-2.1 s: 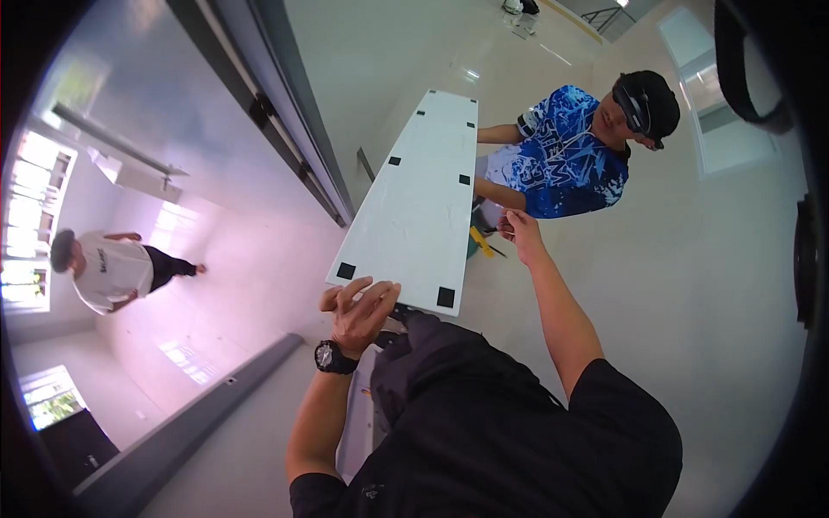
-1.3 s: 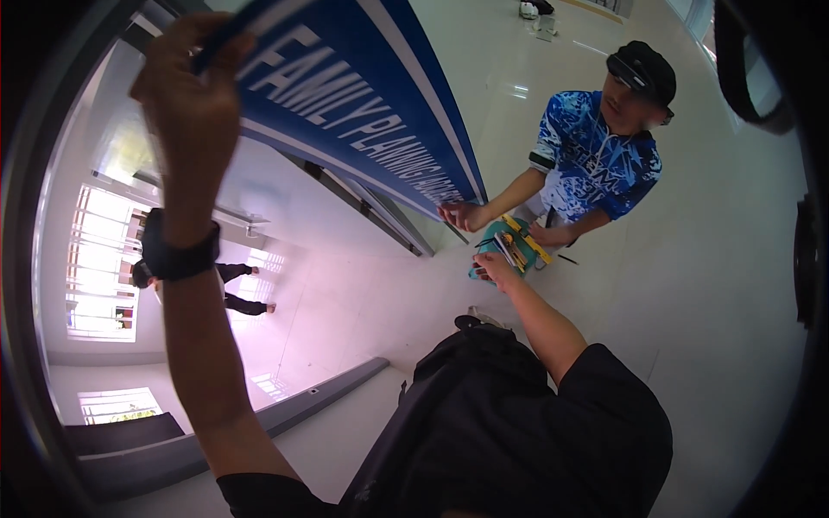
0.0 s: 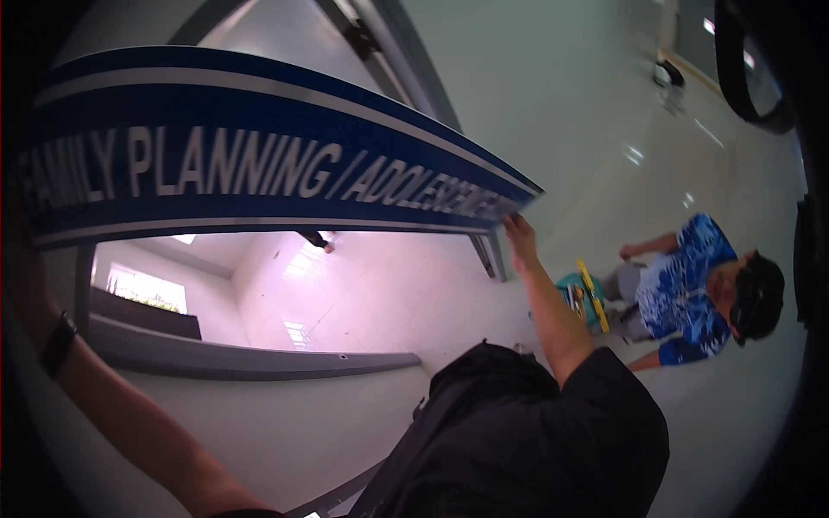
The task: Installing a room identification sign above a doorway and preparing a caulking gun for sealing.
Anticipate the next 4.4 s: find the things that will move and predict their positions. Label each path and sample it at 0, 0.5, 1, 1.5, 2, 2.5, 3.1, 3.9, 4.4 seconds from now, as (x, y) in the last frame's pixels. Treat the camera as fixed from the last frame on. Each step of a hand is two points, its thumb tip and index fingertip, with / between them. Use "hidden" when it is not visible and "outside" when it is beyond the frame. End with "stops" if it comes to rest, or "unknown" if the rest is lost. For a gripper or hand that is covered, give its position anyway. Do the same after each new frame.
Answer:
blue and white room sign: (337, 162) (381, 178) (384, 178) (385, 193) (376, 202) (395, 192) (404, 170) (411, 167) (396, 271)
right hand: (505, 218)/(502, 214) (526, 227)/(532, 223) (525, 221)/(528, 216) (521, 220)/(519, 206) (521, 218)/(519, 203) (529, 227)/(532, 214) (530, 220)/(536, 208) (529, 222)/(536, 208) unknown

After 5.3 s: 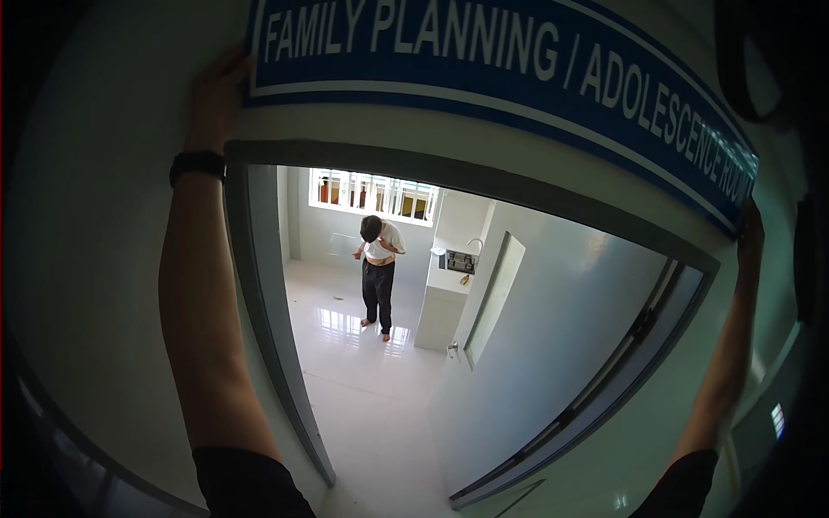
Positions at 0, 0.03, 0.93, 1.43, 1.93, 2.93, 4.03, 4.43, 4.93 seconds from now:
blue and white room sign: (576, 65) (578, 68) (581, 69) (588, 68) (580, 64) (588, 75) (603, 74) (593, 80) (584, 70)
left hand: (250, 55)/(252, 41) (253, 53)/(255, 40) (265, 46)/(264, 33) (268, 45)/(269, 30) (260, 49)/(261, 35) (284, 43)/(282, 30) (264, 49)/(263, 34) (279, 47)/(277, 35) (269, 41)/(269, 25)
right hand: (753, 209)/(747, 199) (754, 209)/(748, 200) (745, 200)/(742, 194) (745, 201)/(743, 197) (742, 197)/(740, 191) (756, 210)/(755, 203) (752, 212)/(753, 199) (752, 219)/(754, 206) (740, 195)/(740, 191)

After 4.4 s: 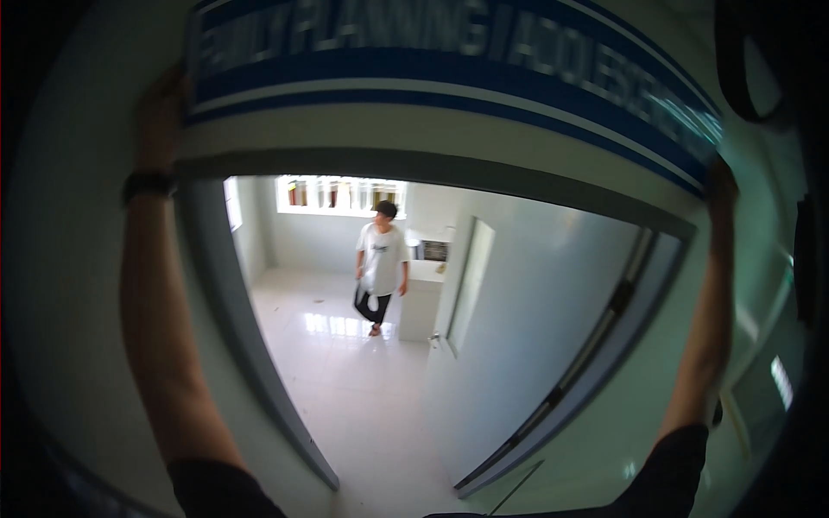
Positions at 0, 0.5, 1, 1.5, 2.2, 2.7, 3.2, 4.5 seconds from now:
blue and white room sign: (505, 39) (492, 30) (488, 22) (491, 26) (493, 28) (491, 23) (505, 33) (505, 33)
left hand: (181, 79)/(181, 65) (173, 74)/(173, 57) (166, 79)/(169, 62) (173, 68)/(174, 58) (174, 71)/(168, 45) (235, 63)/(185, 34) (244, 69)/(190, 40) outside
right hand: (717, 164)/(718, 150) (700, 140)/(699, 137) (700, 141)/(700, 137) (705, 145)/(706, 140) (712, 149)/(714, 146) (709, 141)/(714, 141) (470, 25)/outside (709, 121)/(723, 107)

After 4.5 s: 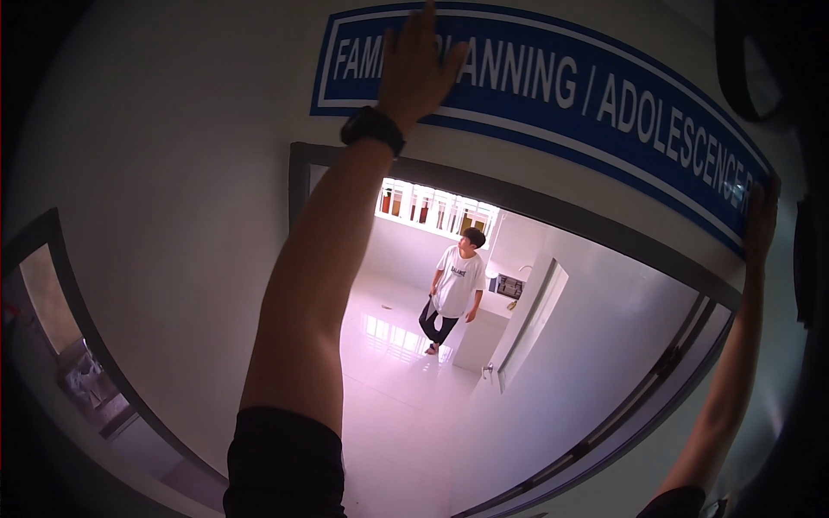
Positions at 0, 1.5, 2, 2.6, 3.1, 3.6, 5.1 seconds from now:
right hand: (761, 186)/(775, 173) (681, 411)/(708, 388) outside outside outside outside outside

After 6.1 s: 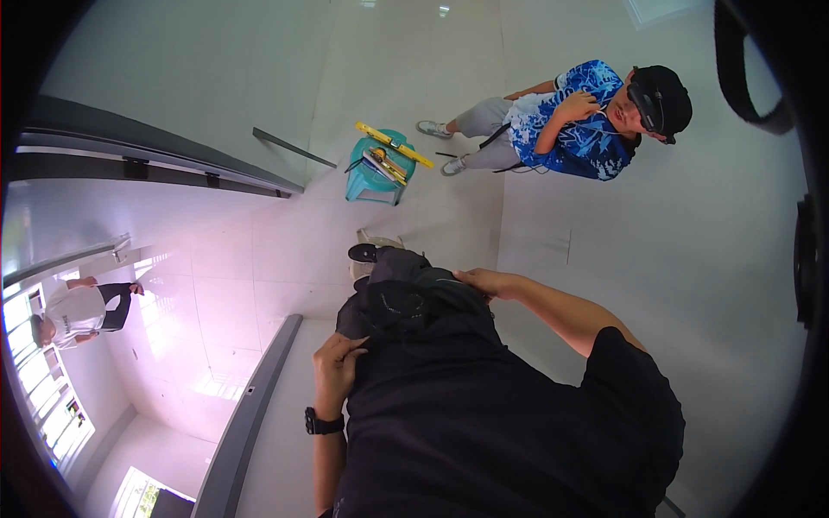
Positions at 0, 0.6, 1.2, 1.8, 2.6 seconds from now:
left hand: (358, 351)/(362, 340) (354, 353)/(351, 341) (326, 345)/(320, 332) (281, 388)/(271, 381) unknown
right hand: (453, 269)/(451, 289) (441, 271)/(450, 282) (456, 260)/(464, 263) (457, 272)/(465, 270) unknown

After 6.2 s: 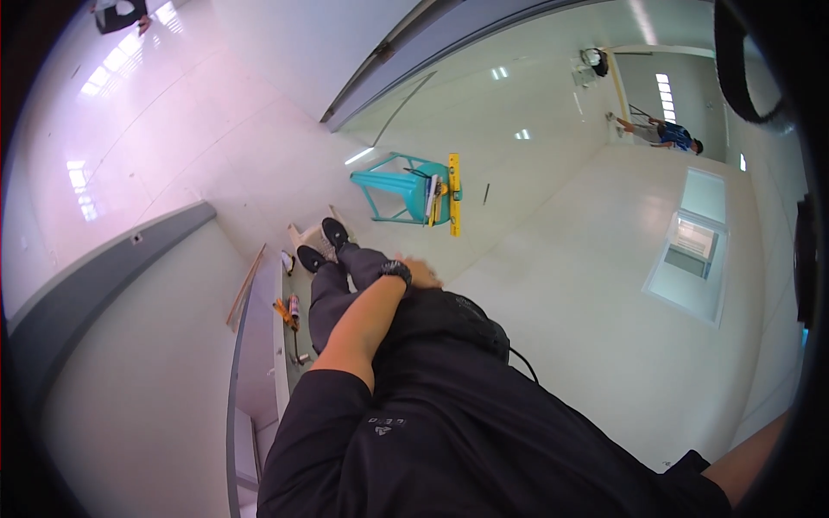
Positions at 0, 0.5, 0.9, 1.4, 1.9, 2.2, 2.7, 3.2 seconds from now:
left hand: (441, 286)/(432, 276) (432, 273)/(417, 260) (395, 265)/(381, 241) unknown

